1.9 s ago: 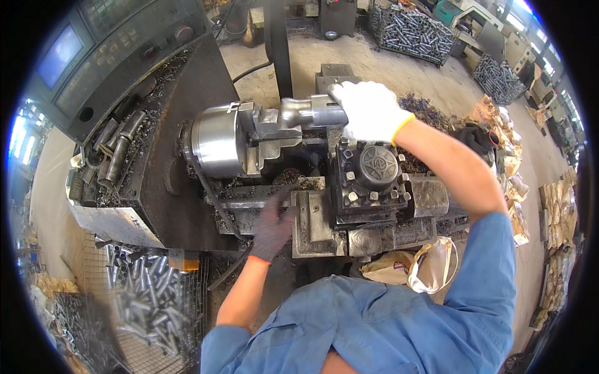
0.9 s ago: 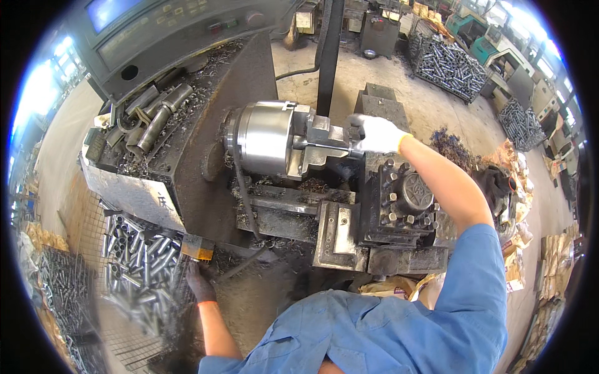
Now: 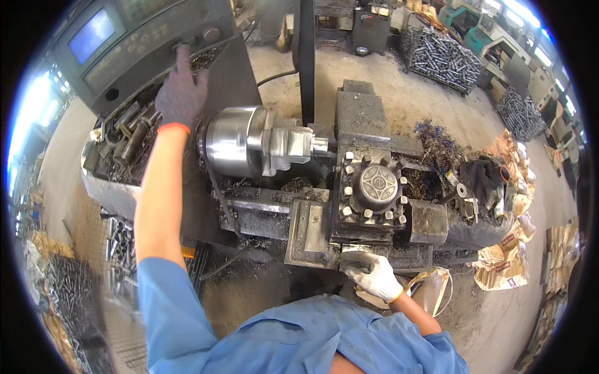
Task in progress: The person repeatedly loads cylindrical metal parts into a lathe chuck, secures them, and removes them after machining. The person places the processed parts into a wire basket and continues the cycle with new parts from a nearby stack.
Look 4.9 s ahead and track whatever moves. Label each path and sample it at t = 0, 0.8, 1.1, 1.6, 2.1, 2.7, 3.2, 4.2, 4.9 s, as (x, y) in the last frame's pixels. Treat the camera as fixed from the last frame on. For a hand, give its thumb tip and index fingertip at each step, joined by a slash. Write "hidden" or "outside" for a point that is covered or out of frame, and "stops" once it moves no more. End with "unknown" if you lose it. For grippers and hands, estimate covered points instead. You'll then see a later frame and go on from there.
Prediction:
left hand: (202, 72)/(182, 47) outside outside outside outside outside unknown
right hand: (347, 271)/(343, 259) (239, 364)/(234, 362) outside outside unknown

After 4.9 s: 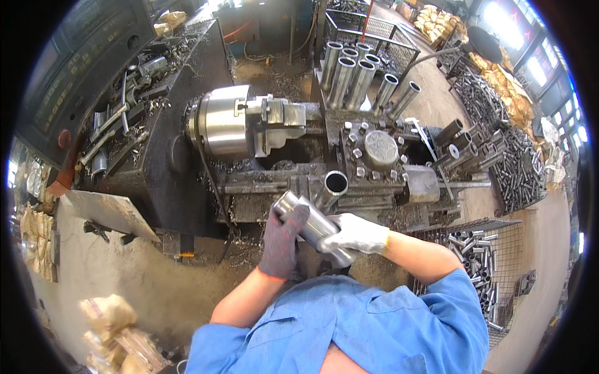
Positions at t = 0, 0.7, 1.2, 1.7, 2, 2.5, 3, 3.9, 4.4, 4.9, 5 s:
flared steel tube: (314, 227) (379, 213) (381, 215) (381, 215) (381, 215) (381, 215) (381, 215) (381, 215) (381, 215) (358, 234) (341, 265)
flared steel tube: (330, 190) (330, 190) (275, 197) (290, 191) (318, 121) (314, 121) (306, 114) (317, 121) stops
steel half sleeve: (307, 233) (297, 215) (262, 209) (279, 199) (320, 145) hidden hidden hidden hidden hidden hidden
steel half sleeve: (318, 223) (319, 224) (307, 209) (294, 192) (327, 125) (310, 123) hidden hidden hidden hidden hidden
left hand: (299, 212)/(293, 198) (321, 220)/(299, 197) (237, 179)/(258, 176) (248, 188)/(273, 172) (248, 127)/(238, 88) (256, 125)/(250, 90) (175, 276)/(189, 271) (116, 175)/(93, 158) (154, 150)/(142, 137) (334, 275)/(323, 260) (328, 291)/(320, 283)
right hand: (318, 249)/(316, 235) (364, 229)/(363, 208) (316, 236)/(317, 228) (279, 220)/(291, 204) (346, 150)/(329, 103) (326, 140)/(324, 123) (312, 131)/(295, 108) (427, 148)/(428, 139) (443, 197)/(442, 184) (351, 246)/(345, 219) (340, 273)/(326, 249)

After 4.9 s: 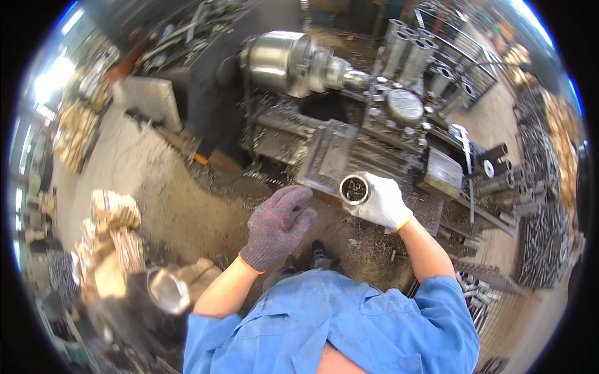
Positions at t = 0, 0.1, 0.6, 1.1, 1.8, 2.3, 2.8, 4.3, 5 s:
flared steel tube: (355, 191) (325, 212) (206, 333) outside outside outside stops
left hand: (312, 216)/(308, 195) (298, 228)/(292, 211) (219, 340)/(209, 337) outside outside outside outside outside outside
right hand: (346, 205)/(351, 177) (324, 226)/(321, 195) (224, 325)/(210, 314) (217, 373)/(206, 370) outside outside outside outside outside/(214, 364)

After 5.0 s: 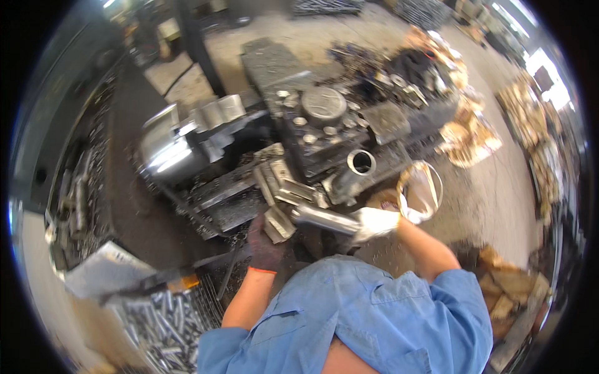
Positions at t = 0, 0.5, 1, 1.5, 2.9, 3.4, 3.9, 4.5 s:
flared steel tube: (351, 175) (352, 175) (249, 226) (242, 84) (249, 105) (249, 105) hidden hidden
steel half sleeve: (278, 224) (284, 226) (243, 233) (254, 89) hidden hidden hidden hidden
steel half sleeve: (296, 193) (296, 193) (288, 188) (247, 74) hidden hidden hidden hidden
left hand: (260, 212)/(273, 204) (265, 206)/(281, 201) (230, 206)/(248, 202) (197, 140)/(170, 108) (167, 267)/(147, 271) (130, 113)/(104, 96) (397, 358)/(399, 355) (476, 313)/(469, 317)
right hand: (351, 242)/(364, 235) (364, 193)/(364, 161) (290, 199)/(293, 181) (273, 100)/(256, 69) (341, 115)/(335, 105) (351, 191)/(338, 179) (301, 317)/(294, 315) outside

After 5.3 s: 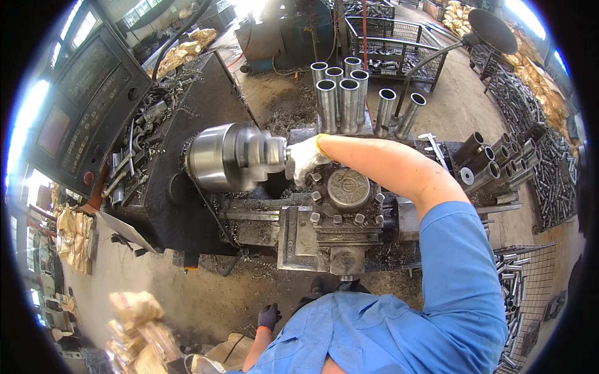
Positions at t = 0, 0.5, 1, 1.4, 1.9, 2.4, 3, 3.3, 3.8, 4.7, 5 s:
flared steel tube: (286, 154) (286, 154) (295, 151) (299, 153) (340, 128) (276, 246) (322, 269) (346, 260) stops
flared steel tube: (348, 106) (348, 106) (348, 106) (348, 106) (348, 106) (348, 106) (348, 106) (348, 106) (352, 109) (260, 236) (267, 198)
steel half sleeve: hidden hidden hidden hidden (346, 137) (275, 243) (274, 260) (273, 254) (261, 260) (249, 242) (253, 211)
steel half sleeve: hidden hidden hidden hidden (348, 126) (289, 236) (303, 250) (303, 250) (303, 250) (282, 234) (265, 213)
left hand: (279, 306)/(278, 304) (264, 299)/(266, 301) (228, 188)/(217, 170) (237, 151)/(223, 133) (230, 151)/(221, 133) (276, 232)/(286, 210) (256, 237)/(281, 239) (248, 231)/(279, 227) (247, 245)/(260, 228) (235, 215)/(261, 214) (230, 201)/(242, 174)
right hand: (296, 181)/(293, 178) (309, 85)/(306, 78) (306, 163)/(310, 154) (310, 166)/(308, 154) (353, 147)/(356, 125) (290, 266)/(288, 247) (322, 287)/(328, 265) (361, 266)/(364, 248) (347, 103)/(358, 92) (281, 245)/(294, 225) (257, 241)/(274, 204)

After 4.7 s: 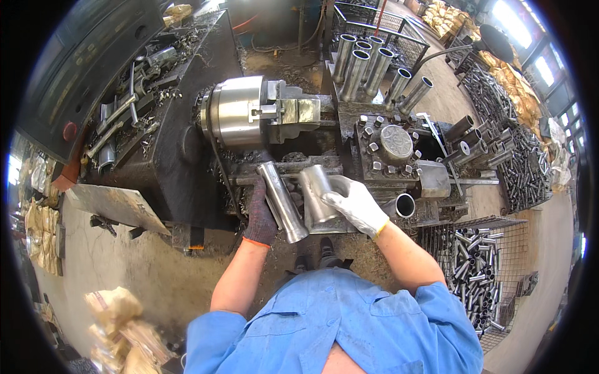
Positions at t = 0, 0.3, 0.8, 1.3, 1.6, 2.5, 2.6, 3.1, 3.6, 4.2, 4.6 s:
flared steel tube: (399, 207) (399, 207) (399, 207) (399, 207) (399, 207) (399, 207) (399, 207) (399, 207) (313, 308) outside outside
flared steel tube: (282, 201) (312, 153) (327, 116) (330, 118) (318, 112) (327, 109) (327, 109) (327, 109) (327, 109) hidden hidden
steel half sleeve: (272, 208) (302, 164) (323, 121) (324, 123) hidden hidden hidden hidden hidden hidden hidden
steel half sleeve: (318, 194) (322, 164) (328, 111) (326, 114) hidden hidden hidden hidden hidden hidden hidden
left hand: (257, 177)/(285, 175) (276, 153)/(284, 125) (267, 114)/(259, 73) (230, 226)/(235, 224) (177, 260)/(192, 258) (113, 107)/(92, 97) (110, 98)/(88, 90) (299, 268)/(292, 262) (299, 344)/(290, 338) outside outside
right hand: (320, 205)/(324, 186) (315, 195)/(321, 158) (352, 126)/(348, 110) (345, 131)/(341, 117) (324, 125)/(306, 100) (432, 187)/(433, 176) (432, 201)/(433, 187) (400, 221)/(400, 199) (312, 289)/(311, 282) outside outside

